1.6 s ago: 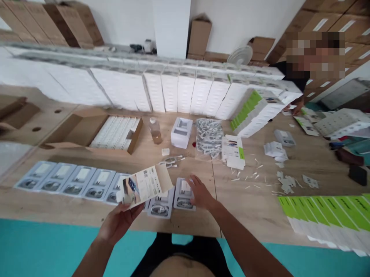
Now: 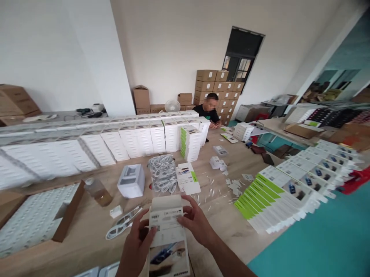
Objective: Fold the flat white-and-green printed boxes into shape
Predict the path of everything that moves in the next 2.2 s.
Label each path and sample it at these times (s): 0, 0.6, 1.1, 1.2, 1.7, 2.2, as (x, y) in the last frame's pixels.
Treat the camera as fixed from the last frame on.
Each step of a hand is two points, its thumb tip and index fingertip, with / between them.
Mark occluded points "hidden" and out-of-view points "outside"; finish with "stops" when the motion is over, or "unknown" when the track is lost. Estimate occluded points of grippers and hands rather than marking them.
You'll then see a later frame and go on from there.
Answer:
white-and-green printed box: (168, 242) (167, 239) (159, 269) (161, 269) (160, 267) (157, 266)
left hand: (154, 231)/(146, 211) (158, 224)/(158, 207) (160, 236)/(162, 226) (160, 239)/(163, 225) (158, 234)/(162, 219) (154, 228)/(156, 217)
right hand: (179, 220)/(180, 198) (186, 206)/(181, 199) (179, 215)/(179, 221) (176, 218)/(176, 219) (175, 227)/(173, 227) (183, 230)/(170, 221)

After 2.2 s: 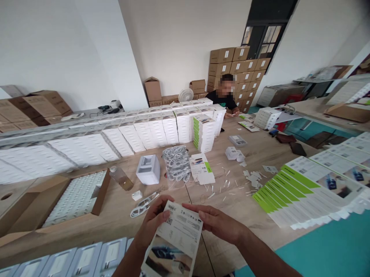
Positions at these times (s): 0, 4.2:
white-and-green printed box: (173, 245) (257, 208)

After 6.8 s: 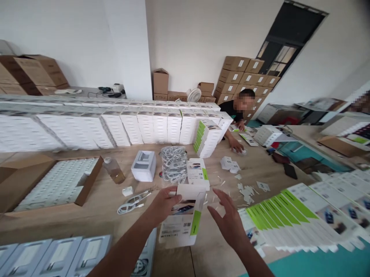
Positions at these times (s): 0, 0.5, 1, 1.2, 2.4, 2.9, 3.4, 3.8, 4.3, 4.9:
white-and-green printed box: (182, 215) (177, 231) (183, 227) (185, 227) hidden hidden hidden (144, 253) (145, 260) (137, 254)
small white hang tab: hidden hidden hidden hidden hidden hidden (211, 180) (171, 213) (168, 211) (172, 210)
left hand: (183, 195)/(184, 189) (184, 217)/(183, 223) (181, 224)/(177, 229) (182, 226)/(179, 230) unknown
right hand: (211, 206)/(213, 190) (198, 210)/(196, 211) (193, 220)/(183, 218) (189, 224)/(183, 227) (227, 183)/(228, 184) unknown

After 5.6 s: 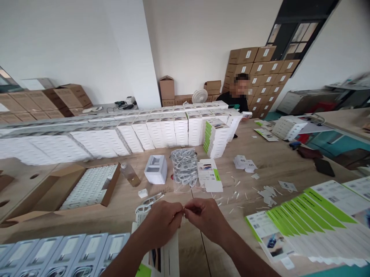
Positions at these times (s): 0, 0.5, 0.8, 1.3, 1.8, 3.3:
white-and-green printed box: (156, 254) (157, 251) (161, 245) (173, 244) (173, 227) (185, 228)
small white hang tab: (184, 211) (185, 213) (178, 200) (187, 200) (183, 209) (188, 206)
left hand: (179, 214)/(178, 226) (179, 208)/(177, 222) (173, 197)/(172, 210) (180, 198)/(180, 211) (163, 182)/(171, 192) (187, 216)/(187, 208)
right hand: (187, 212)/(181, 214) (196, 207)/(191, 209) (225, 203)/(223, 202) (199, 197)/(195, 192) (192, 206)/(194, 209) (201, 208)/(197, 202)

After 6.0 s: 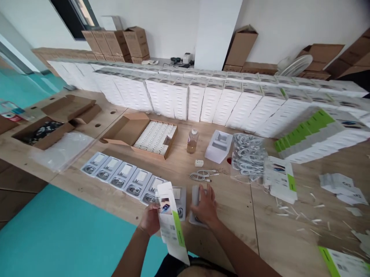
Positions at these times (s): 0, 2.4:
left hand: (158, 206)/(165, 201) (155, 219)/(154, 208)

